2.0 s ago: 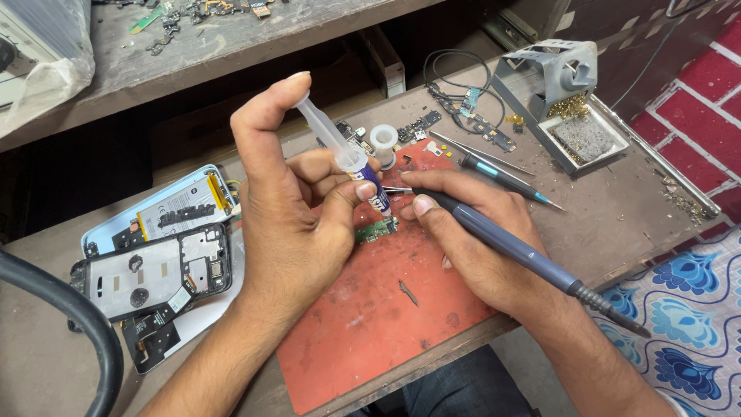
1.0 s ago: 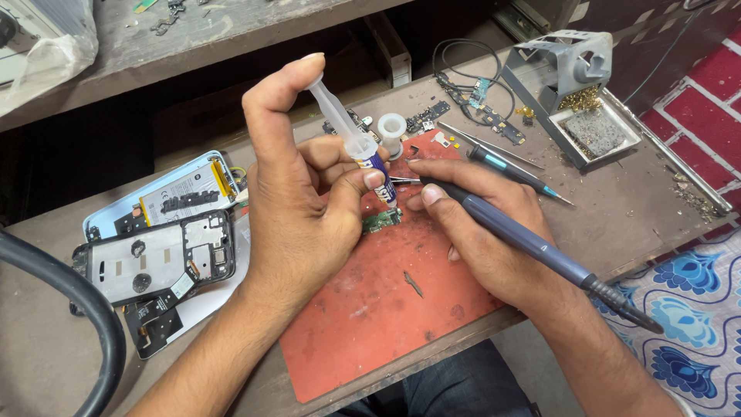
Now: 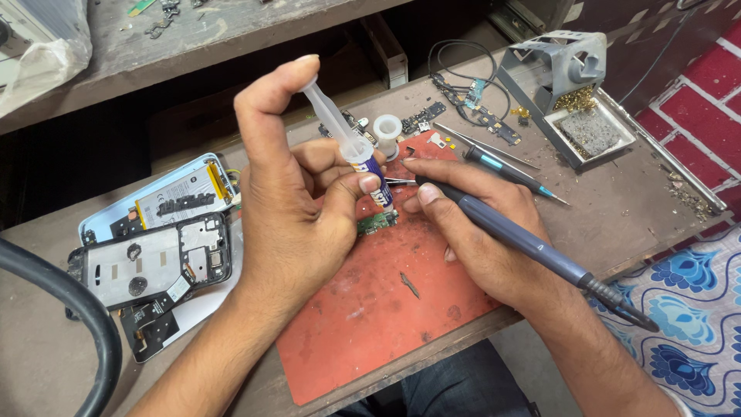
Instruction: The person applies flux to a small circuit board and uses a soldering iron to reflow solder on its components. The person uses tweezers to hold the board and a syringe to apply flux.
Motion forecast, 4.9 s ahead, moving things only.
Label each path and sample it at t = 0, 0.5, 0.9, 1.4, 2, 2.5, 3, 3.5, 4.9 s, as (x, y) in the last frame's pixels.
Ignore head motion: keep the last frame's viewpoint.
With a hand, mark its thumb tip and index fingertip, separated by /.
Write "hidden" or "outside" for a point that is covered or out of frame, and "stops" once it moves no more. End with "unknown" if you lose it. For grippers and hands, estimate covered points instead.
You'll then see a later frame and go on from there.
flux syringe with blue label: (354, 148) (358, 152) (351, 145) (296, 96) (439, 165) (521, 160) (502, 167) stops
blue-grey soldering iron: (509, 232) (508, 231) (511, 232) (543, 204) (676, 236) (715, 240) outside outside (686, 133)
left hand: (348, 175)/(300, 80) (351, 174)/(306, 75) (353, 170)/(293, 65) (313, 112)/(218, 10) (394, 188)/(436, 141) (502, 142)/(504, 140) (516, 119)/(559, 100) (559, 68)/(582, 37) (531, 86)/(582, 42)
right hand: (423, 188)/(404, 163) (425, 189)/(407, 164) (428, 188)/(412, 163) (475, 164)/(446, 144) (689, 163)/(636, 150) (720, 164)/(679, 157) outside/(708, 172) (667, 105)/(662, 95) (627, 99)/(632, 91)

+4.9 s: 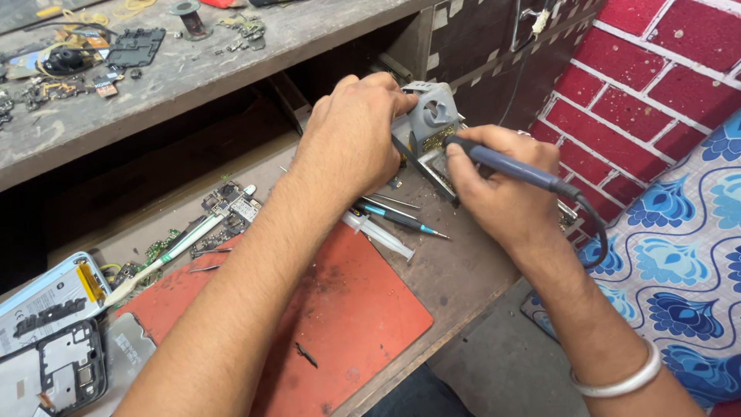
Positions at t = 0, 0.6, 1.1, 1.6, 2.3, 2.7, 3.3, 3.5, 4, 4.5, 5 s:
flux syringe with blue label: (355, 220) (355, 220) (355, 220) (355, 220) (355, 220) (338, 239) (367, 139) (391, 179) (355, 179) stops
blue-grey soldering iron: (507, 166) (530, 217) (509, 223) (505, 224) (517, 226) (519, 226) (558, 237) (565, 238) (513, 227) (455, 222) (397, 256)
white solder wire spool: (254, 214) (254, 214) (308, 200) (274, 182) hidden hidden hidden hidden (325, 183) (289, 225) (272, 237)
left hand: (383, 143)/(415, 102) (222, 185)/(232, 151) (317, 209)/(294, 200) (266, 195)/(263, 176) (314, 174)/(302, 188) (349, 212)/(308, 203) (351, 163)/(343, 136) (365, 172)/(375, 167) (338, 201)/(345, 151) (293, 235)/(298, 192) (278, 253)/(278, 203)
right hand: (458, 145)/(461, 137) (485, 200)/(463, 191) (454, 204)/(439, 194) (452, 203)/(437, 188) (474, 189)/(446, 178) (472, 191)/(445, 180) (533, 186)/(506, 165) (546, 188)/(523, 161) (464, 202)/(442, 183) (400, 218)/(382, 204) (315, 251)/(314, 214)

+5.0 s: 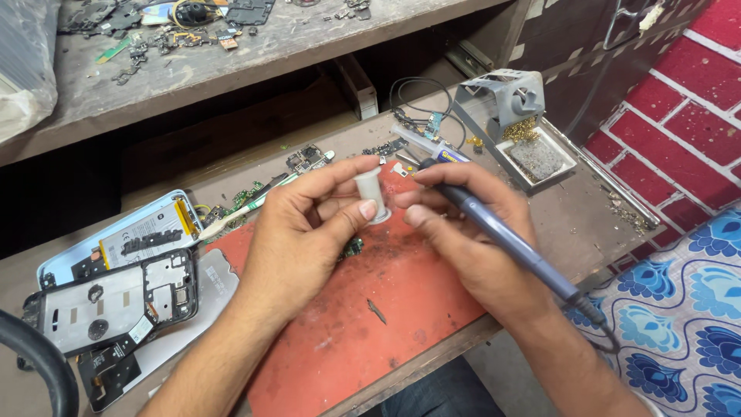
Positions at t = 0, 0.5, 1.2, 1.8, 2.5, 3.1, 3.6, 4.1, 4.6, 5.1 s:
blue-grey soldering iron: (498, 229) (492, 232) (498, 236) (548, 218) (539, 202) (540, 203) (540, 203) (542, 205) (543, 207) (554, 204)
white solder wire spool: (370, 193) (381, 192) (378, 196) (358, 171) (374, 175) (374, 178) (368, 173) (332, 134) (352, 146) (390, 155)
left hand: (372, 210)/(377, 162) (381, 216)/(384, 160) (386, 224)/(391, 190) (361, 204)/(359, 170) (374, 208)/(367, 169) (376, 208)/(369, 171) (370, 202)/(362, 158) (338, 146)/(326, 114) (357, 152)/(349, 134) (391, 171)/(385, 141)
right hand: (413, 213)/(415, 177) (405, 217)/(412, 178) (423, 217)/(428, 172) (507, 178)/(467, 162) (495, 201)/(483, 190) (492, 203)/(482, 192) (493, 201)/(483, 191) (491, 201)/(479, 191) (490, 203)/(479, 194) (509, 194)/(496, 184)

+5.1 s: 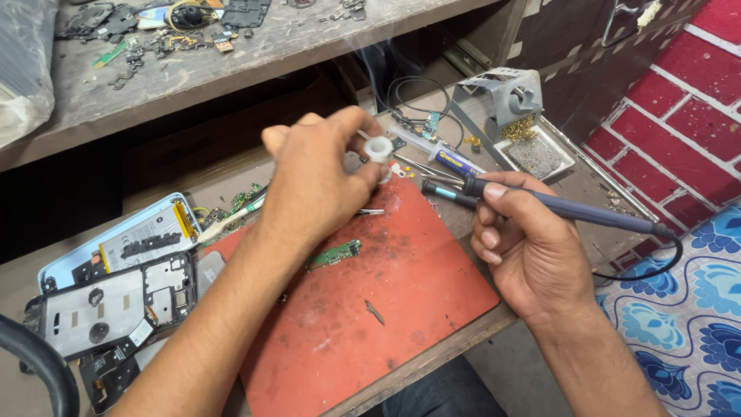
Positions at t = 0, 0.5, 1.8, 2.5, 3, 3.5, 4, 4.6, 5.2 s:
blue-grey soldering iron: (544, 203) (542, 204) (498, 218) (482, 210) (474, 223) (471, 225) (471, 230) (471, 232) (471, 241)
black tweezers: (368, 212) (368, 212) (296, 188) (297, 210) stops
left hand: (380, 172)/(374, 142) (393, 171)/(390, 140) (306, 207)/(306, 203) (317, 232)/(312, 230) stops
right hand: (500, 193)/(487, 183) (498, 193)/(486, 185) (414, 225)/(410, 209) (403, 232)/(400, 222) (397, 247)/(393, 236) (395, 251)/(390, 236) (396, 253)/(390, 237) (394, 254)/(392, 237) (396, 259)/(388, 236)

